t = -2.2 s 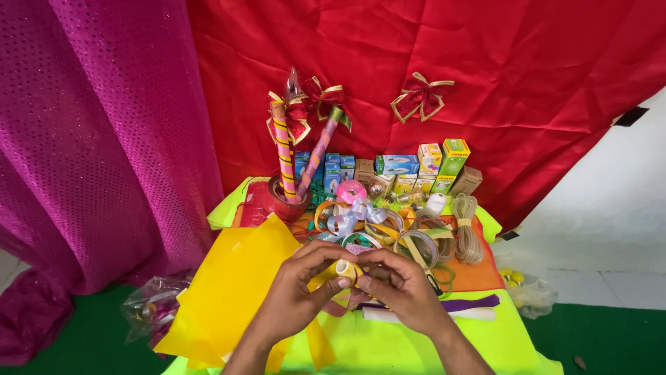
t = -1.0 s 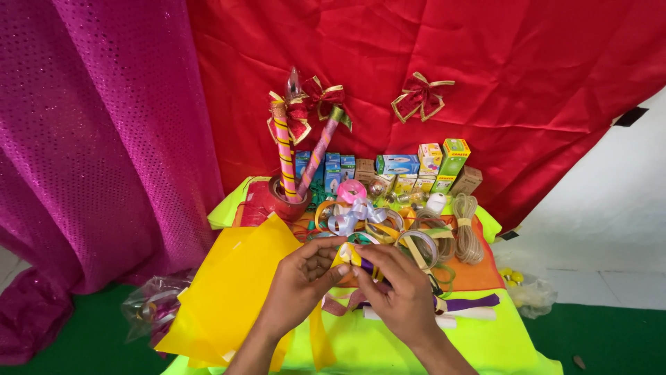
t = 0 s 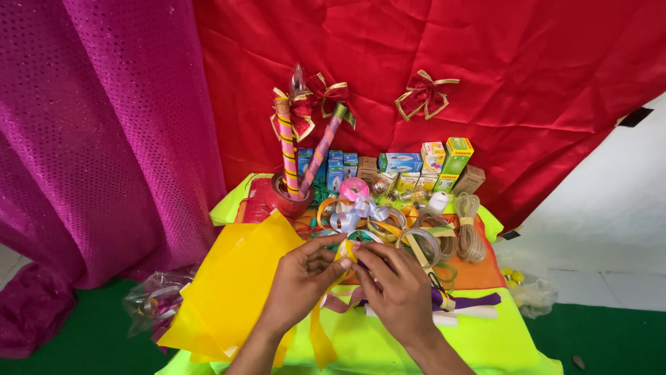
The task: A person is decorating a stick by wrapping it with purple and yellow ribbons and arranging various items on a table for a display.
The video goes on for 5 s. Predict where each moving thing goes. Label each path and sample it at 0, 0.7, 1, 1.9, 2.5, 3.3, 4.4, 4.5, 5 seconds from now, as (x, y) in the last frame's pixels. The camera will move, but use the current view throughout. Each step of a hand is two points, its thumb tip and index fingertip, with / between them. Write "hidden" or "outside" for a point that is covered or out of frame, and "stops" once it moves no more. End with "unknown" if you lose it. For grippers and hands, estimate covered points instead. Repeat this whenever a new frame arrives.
purple stick with yellow spiral stripes: (395, 280) (391, 279) (376, 278) (371, 272) (377, 275) (388, 283) (391, 278) stops
yellow ribbon strip: (317, 310) (317, 311) (318, 311) (319, 308) (319, 309) (320, 305) (324, 299) stops
left hand: (350, 263)/(348, 241) (342, 256)/(345, 247) (344, 262)/(348, 247) (351, 263)/(348, 253) (348, 259)/(345, 259) (344, 257)/(343, 256) (342, 255)/(340, 254) (341, 255)/(341, 252) (336, 253)/(337, 251)

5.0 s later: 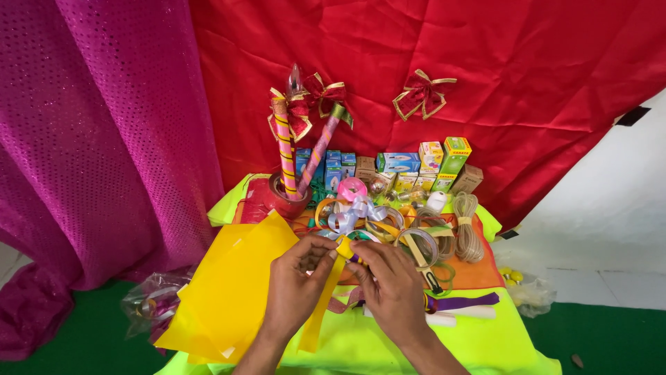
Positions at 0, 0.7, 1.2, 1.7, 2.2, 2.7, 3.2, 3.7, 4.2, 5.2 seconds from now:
purple stick with yellow spiral stripes: (387, 277) (386, 274) (388, 273) (382, 276) (378, 315) (388, 304) (380, 286) (376, 279) stops
yellow ribbon strip: (322, 298) (323, 296) (326, 293) (320, 292) (323, 301) (333, 279) (334, 277) (322, 297) (326, 294) (339, 301)
left hand: (334, 254)/(335, 252) (327, 254)/(333, 244) (339, 256)/(333, 231) (337, 256)/(337, 246) (343, 272)/(348, 258) (347, 271)/(351, 249) (344, 266)/(348, 246) (348, 274)/(349, 254) (345, 266)/(342, 264) (339, 262)/(340, 255)
right hand: (349, 265)/(352, 246) (351, 264)/(348, 247) (361, 261)/(346, 247) (352, 271)/(352, 242) (356, 272)/(347, 270) (363, 270)/(360, 264) (356, 272)/(361, 258) (353, 272)/(361, 257) (354, 271)/(363, 253) (365, 271)/(367, 249)

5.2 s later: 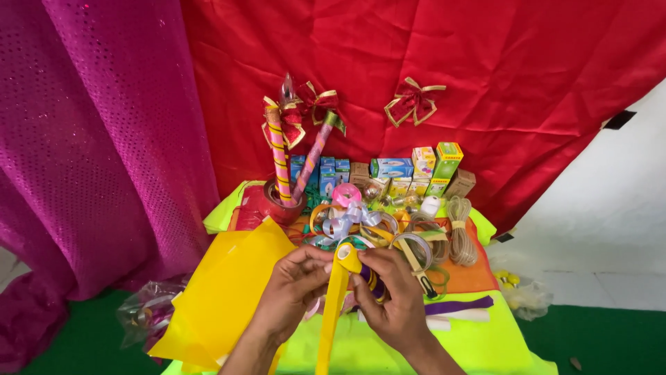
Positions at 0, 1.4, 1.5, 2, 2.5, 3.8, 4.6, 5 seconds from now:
purple stick with yellow spiral stripes: (373, 282) (362, 284) (362, 284) (361, 285) (355, 286) (305, 311) (309, 321) (305, 319)
yellow ribbon strip: (333, 307) (364, 298) (366, 294) (372, 288) (379, 277) (356, 264) (358, 273) (357, 266)
left hand: (333, 269)/(334, 261) (330, 266)/(335, 265) (331, 266)/(334, 264) (335, 266)/(334, 263) (340, 270)/(349, 245) (336, 258)/(323, 269) (350, 275)/(344, 273) (345, 271)/(347, 240)
right hand: (358, 277)/(360, 255) (342, 283)/(353, 265) (345, 282)/(350, 265) (344, 281)/(349, 263) (345, 286)/(349, 266) (383, 279)/(387, 269) (353, 271)/(349, 256) (358, 269)/(356, 252)

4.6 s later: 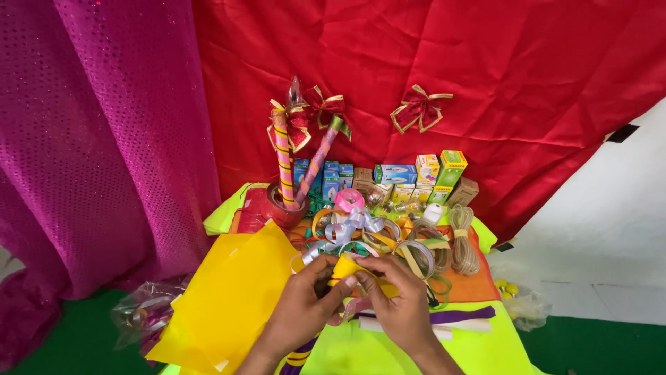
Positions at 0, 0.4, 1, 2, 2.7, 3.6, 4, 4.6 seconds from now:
left hand: (356, 280)/(350, 277) (352, 275)/(354, 244) (348, 273)/(349, 250) (352, 285)/(362, 259) (354, 292)/(344, 276) (343, 278)/(346, 262) (344, 279)/(350, 266) (343, 279)/(349, 270)

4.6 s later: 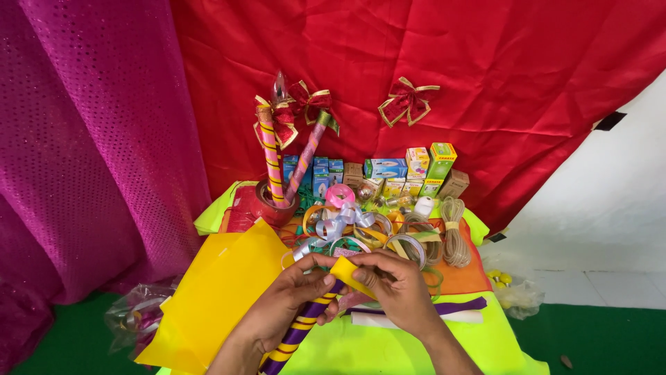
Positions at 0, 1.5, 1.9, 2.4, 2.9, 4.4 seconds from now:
purple stick with yellow spiral stripes: (304, 322) (308, 288) (309, 294) (308, 318) (312, 296) (313, 324)
left hand: (335, 278)/(341, 269) (337, 276)/(332, 262) (337, 277)/(332, 265) (336, 280)/(336, 273) (348, 284)/(340, 269) (346, 294)/(337, 280)

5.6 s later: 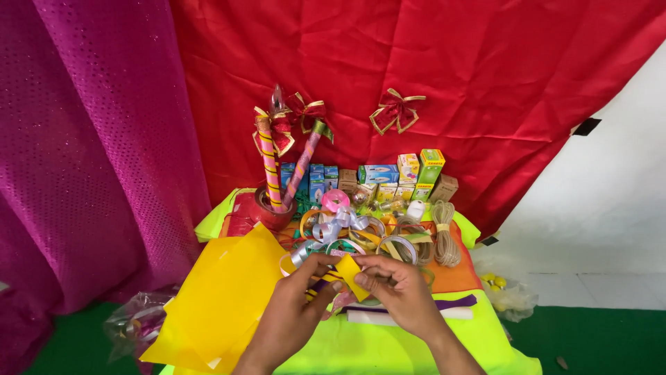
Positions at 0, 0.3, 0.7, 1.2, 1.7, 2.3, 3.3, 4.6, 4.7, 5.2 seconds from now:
purple stick with yellow spiral stripes: (309, 294) (312, 300) (305, 330) (305, 332) (307, 332) (316, 305) (310, 308) (322, 329) (324, 331) (330, 338)
yellow ribbon strip: (352, 276) (355, 282) (356, 288) (354, 288) (354, 289) (351, 285) (347, 282) (346, 291) (345, 291) (344, 303)
left hand: (341, 284)/(340, 268) (343, 291)/(344, 275) (342, 298)/(343, 284) (341, 298)/(343, 287) (341, 299)/(342, 289) (353, 303)/(346, 273) (341, 297)/(336, 288) (344, 296)/(350, 297) (347, 302)/(348, 285) (346, 311)/(350, 300)
right hand: (356, 279)/(352, 258) (359, 284)/(356, 268) (361, 293)/(360, 281) (362, 295)/(359, 284) (361, 297)/(361, 286) (355, 290)/(355, 289) (351, 292)/(350, 286) (348, 296)/(353, 296) (347, 299)/(350, 298) (347, 309)/(345, 305)

